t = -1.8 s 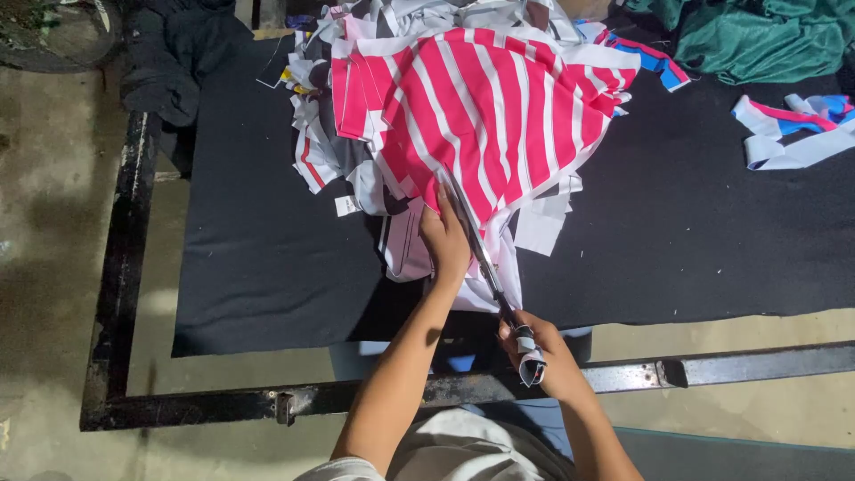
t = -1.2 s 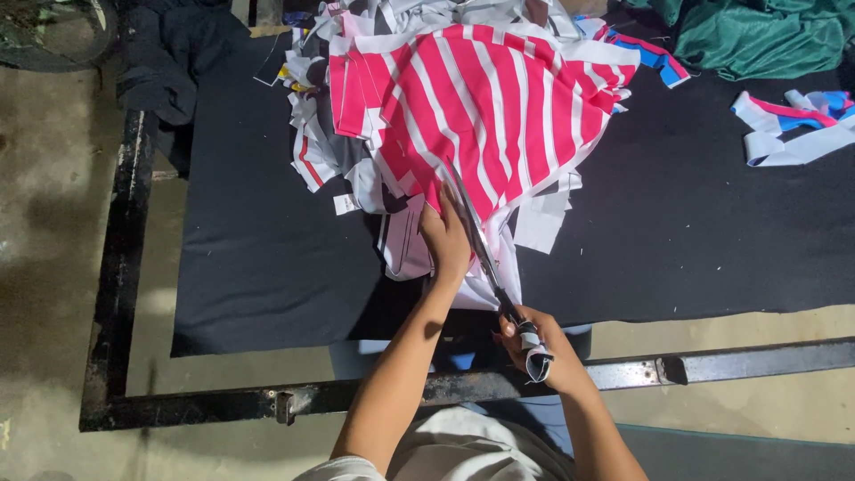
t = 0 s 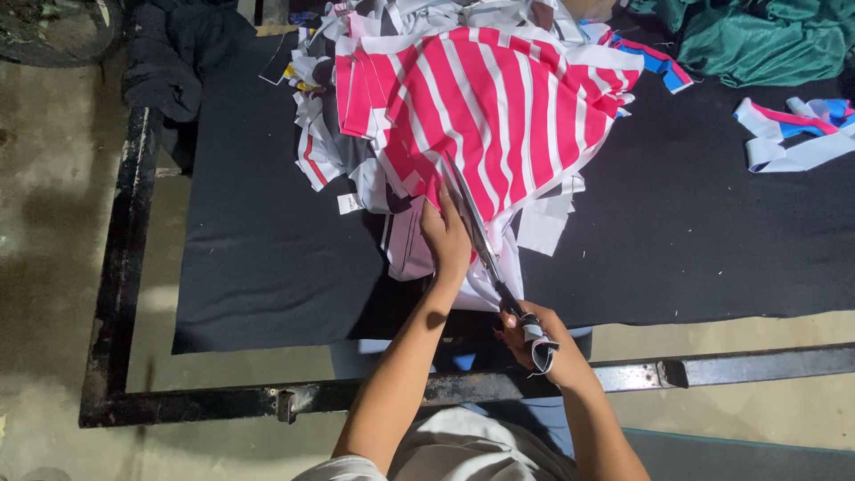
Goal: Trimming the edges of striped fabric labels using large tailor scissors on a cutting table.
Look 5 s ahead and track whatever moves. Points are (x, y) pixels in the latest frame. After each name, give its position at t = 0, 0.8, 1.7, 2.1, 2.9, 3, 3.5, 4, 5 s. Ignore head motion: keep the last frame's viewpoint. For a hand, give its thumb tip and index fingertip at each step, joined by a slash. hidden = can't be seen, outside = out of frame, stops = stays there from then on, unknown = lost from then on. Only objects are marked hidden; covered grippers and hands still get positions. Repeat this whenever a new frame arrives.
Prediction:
large tailor scissors: (498, 278) (502, 278) (528, 294) (652, 283) (657, 224) stops
pink and white striped fabric: (496, 119) (498, 121) (493, 121) (498, 119) (502, 114) (506, 117) (504, 152) (555, 160) (630, 118)
left hand: (446, 191)/(441, 179) (449, 192)/(442, 176) (430, 189)/(443, 204) (435, 178)/(421, 190) (487, 195)/(485, 199) (509, 203)/(504, 203) (444, 170)/(422, 165) (513, 249)/(517, 236) (515, 220)/(516, 199)
right hand: (500, 314)/(513, 340) (502, 316)/(517, 340) (555, 368)/(552, 355) (638, 293)/(657, 324) (540, 224)/(554, 195) (490, 224)/(505, 199) (480, 287)/(477, 287) (524, 216)/(547, 183) (716, 14)/(743, 5)

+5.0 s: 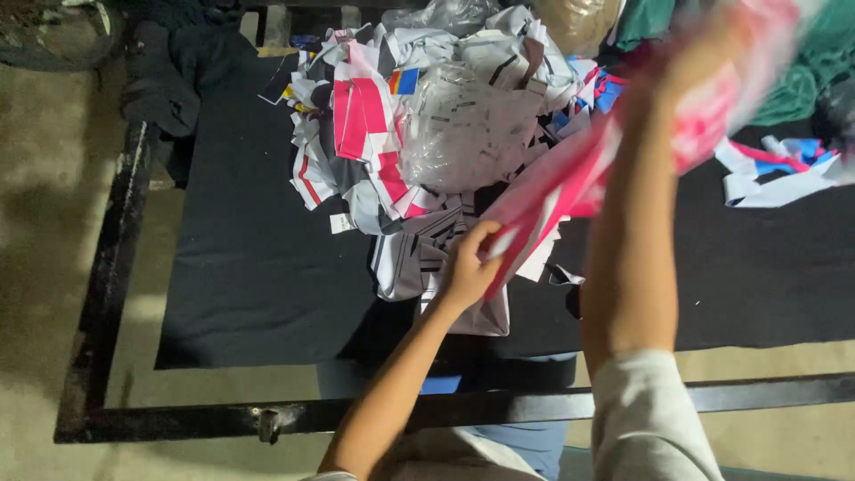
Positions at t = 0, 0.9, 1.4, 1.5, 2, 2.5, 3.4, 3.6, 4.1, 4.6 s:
pink and white striped fabric: (615, 154) (479, 143) (480, 140) (474, 146) (478, 183) (494, 223) (552, 150) (519, 171) (521, 166) (517, 157)
left hand: (504, 247)/(505, 226) (472, 213)/(459, 217) (463, 211)/(437, 202) (459, 207)/(428, 198) (442, 207)/(423, 196) (447, 210)/(448, 207) (469, 148)/(467, 183) (463, 150)/(426, 141) (437, 150)/(401, 127) (435, 201)/(432, 193)
right hand: (695, 61)/(719, 54) (538, 171)/(552, 163) (538, 180)/(525, 143) (536, 200)/(529, 156) (543, 261)/(546, 253) (545, 211)/(555, 184) unknown

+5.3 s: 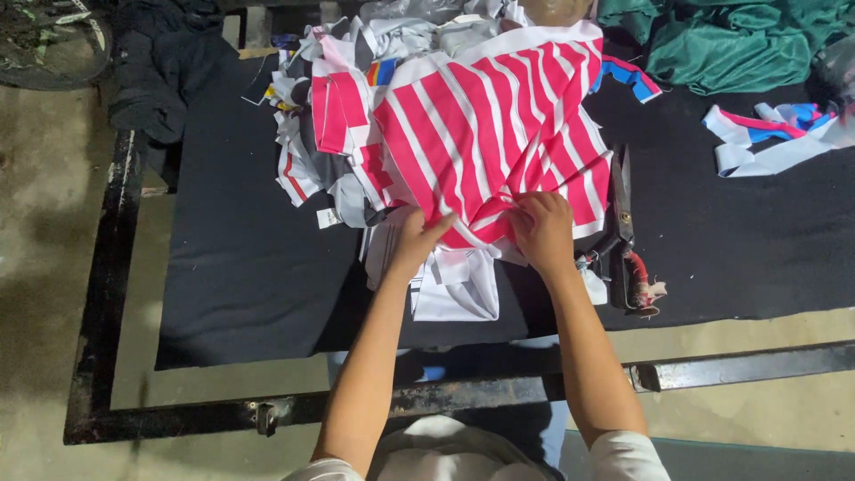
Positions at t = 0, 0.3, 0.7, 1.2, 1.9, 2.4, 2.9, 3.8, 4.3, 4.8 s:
left hand: (455, 211)/(447, 215) (446, 201)/(432, 184) (472, 217)/(460, 197) (454, 204)/(446, 193) (463, 217)/(443, 190) (436, 194)/(431, 179) (433, 202)/(429, 191) (433, 195)/(424, 186) (440, 200)/(438, 192) (420, 194)/(413, 189)
right hand: (509, 211)/(515, 206) (517, 202)/(520, 202) (515, 201)/(522, 202) (509, 205)/(512, 210) (503, 202)/(507, 207) (573, 197)/(584, 196) (609, 242)/(632, 243) (592, 260)/(628, 249) (587, 257)/(621, 258) (602, 247)/(618, 248)

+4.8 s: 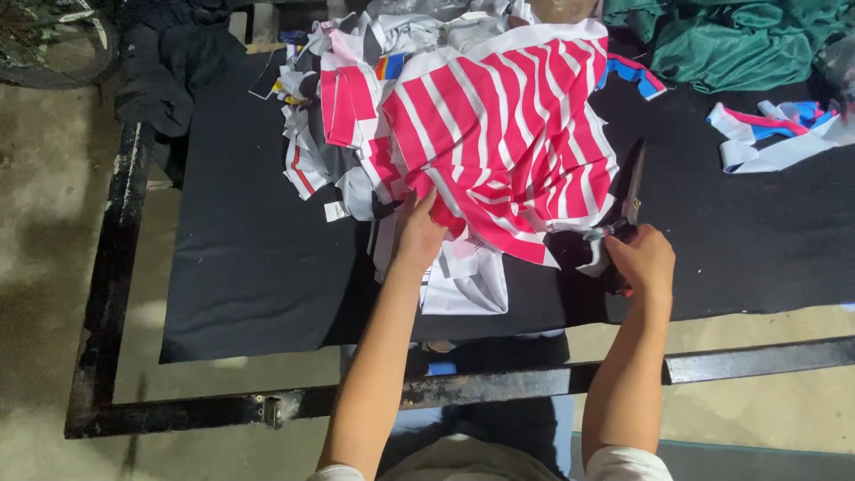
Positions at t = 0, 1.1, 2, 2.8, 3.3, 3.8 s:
large tailor scissors: (628, 220) (576, 258) (506, 314) (505, 292) (498, 285) (493, 283)
left hand: (432, 187)/(424, 182) (453, 197)/(438, 176) (448, 199)/(436, 172) (472, 219)/(457, 178) (485, 236)/(458, 179) (479, 221)/(459, 176)
right hand: (612, 242)/(627, 244) (572, 289)/(549, 266) (546, 390)/(497, 335) (540, 364)/(497, 322) (508, 352)/(502, 348) (491, 352)/(488, 335)

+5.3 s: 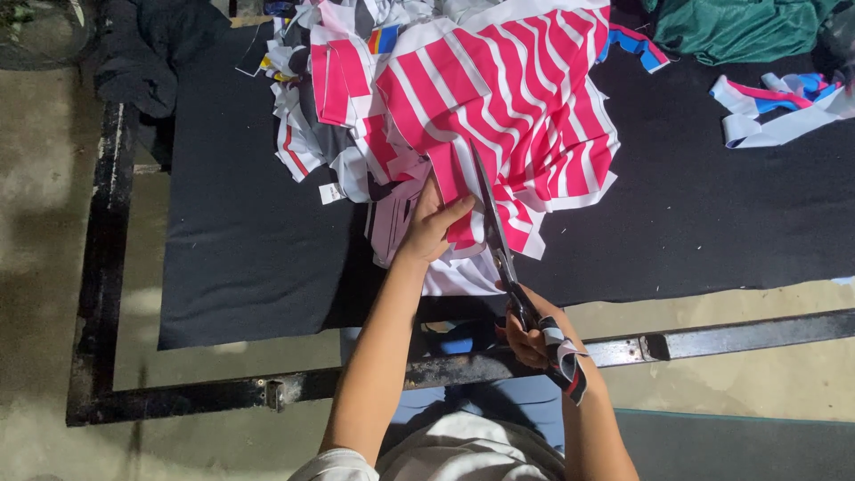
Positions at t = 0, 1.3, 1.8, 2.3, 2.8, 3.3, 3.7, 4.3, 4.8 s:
right hand: (526, 335)/(510, 327) (511, 331)/(493, 296) (508, 328)/(491, 312) (507, 321)/(501, 338) (510, 324)/(499, 326) (506, 318)/(490, 302) (504, 322)/(488, 298) (511, 327)/(492, 296) (508, 319)/(494, 313)

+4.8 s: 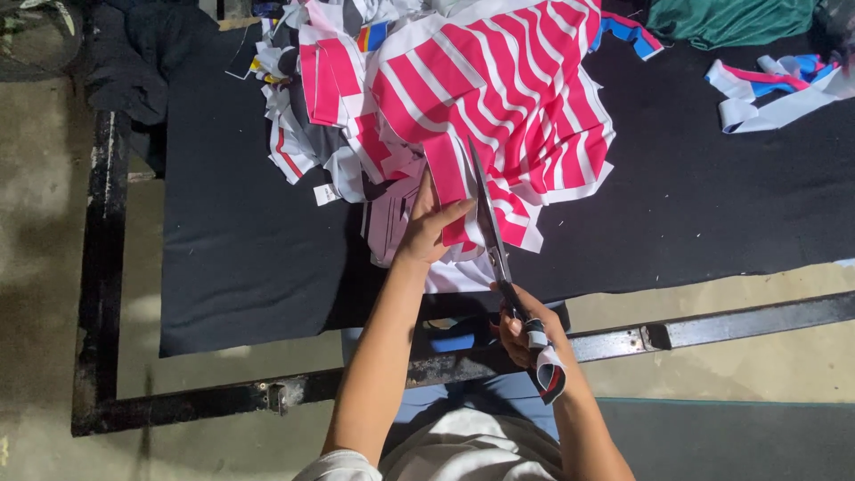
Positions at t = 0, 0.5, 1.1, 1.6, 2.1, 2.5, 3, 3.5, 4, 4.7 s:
large tailor scissors: (498, 265) (498, 265) (496, 264) (498, 263) (510, 276) (628, 248) (665, 175) stops
pink and white striped fabric: (500, 102) (500, 102) (500, 102) (501, 102) (501, 102) (504, 105) (506, 99) (513, 104) (510, 126) (549, 132)
left hand: (473, 203)/(450, 148) (472, 202)/(449, 148) (470, 204)/(446, 148) (469, 204)/(447, 151) (460, 197)/(450, 152) (465, 193)/(437, 144) (464, 179)/(448, 150) (488, 197)/(476, 219) (454, 169)/(437, 150) (499, 231)/(517, 225)
right hand: (506, 317)/(492, 310) (507, 320)/(496, 320) (504, 317)/(496, 323) (504, 319)/(496, 325) (521, 336)/(501, 303) (611, 294)/(616, 270) (632, 200)/(650, 193) (489, 197)/(488, 185) (475, 221)/(476, 216) (512, 192)/(510, 190)

